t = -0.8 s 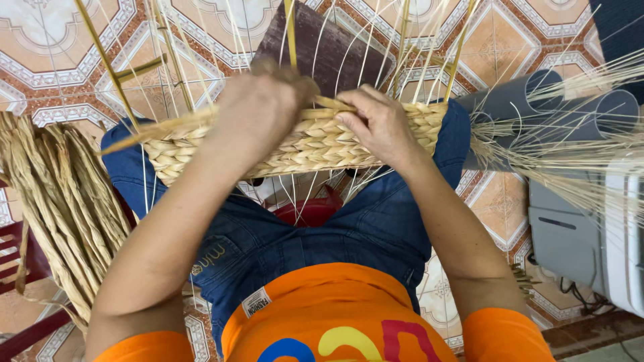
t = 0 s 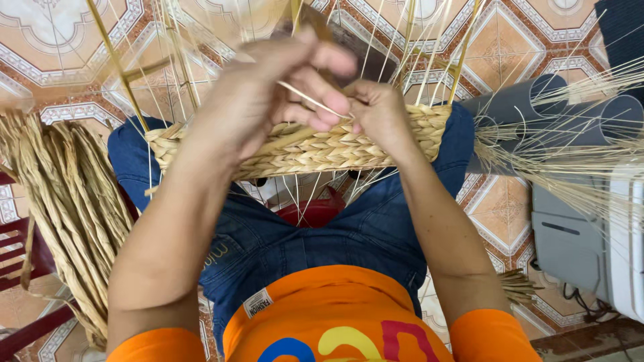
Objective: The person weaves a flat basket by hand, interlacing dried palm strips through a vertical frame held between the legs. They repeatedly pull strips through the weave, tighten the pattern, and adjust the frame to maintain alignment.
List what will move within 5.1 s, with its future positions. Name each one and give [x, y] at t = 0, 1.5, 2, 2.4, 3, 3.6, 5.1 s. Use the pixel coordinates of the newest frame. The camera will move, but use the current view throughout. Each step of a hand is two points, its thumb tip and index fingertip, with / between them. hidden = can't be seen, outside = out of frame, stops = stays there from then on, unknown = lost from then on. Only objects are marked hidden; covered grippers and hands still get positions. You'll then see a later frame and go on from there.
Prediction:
long dried palm strip: [267, 148] [205, 185] [217, 199] [212, 207] [240, 169] [273, 172] [191, 225]
short dried palm strip: hidden [336, 36] [231, 130] [234, 130] [287, 28] [302, 46] [217, 98]
left hand: [304, 32]/[343, 62] [333, 76]/[327, 93] [281, 130]/[274, 106] [287, 156]/[301, 116] [307, 114]/[298, 105] [299, 109]/[295, 113] [271, 140]/[260, 103]
right hand: [342, 99]/[335, 98] [338, 97]/[335, 97] [310, 115]/[312, 108] [326, 94]/[327, 93] [320, 106]/[325, 92] [315, 107]/[308, 109] [292, 124]/[286, 116]

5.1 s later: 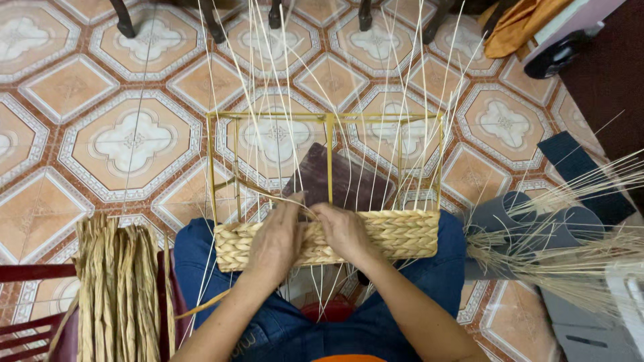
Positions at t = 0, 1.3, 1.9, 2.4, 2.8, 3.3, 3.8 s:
long dried palm strip: [231, 292] [279, 148] [204, 215] [207, 212] [213, 226] [251, 250] [250, 250]
short dried palm strip: [264, 192] hidden hidden [293, 180] [277, 183] [272, 218] [278, 213]
left hand: [303, 222]/[298, 195] [317, 195]/[316, 199] [295, 231]/[300, 206] [298, 207]/[290, 196] [299, 209]/[296, 203] [251, 228]/[250, 221] [149, 271]/[129, 276]
right hand: [317, 212]/[312, 206] [323, 200]/[323, 195] [318, 204]/[313, 198] [308, 202]/[309, 200] [308, 205]/[301, 190] [308, 201]/[307, 197] [349, 212]/[345, 207]

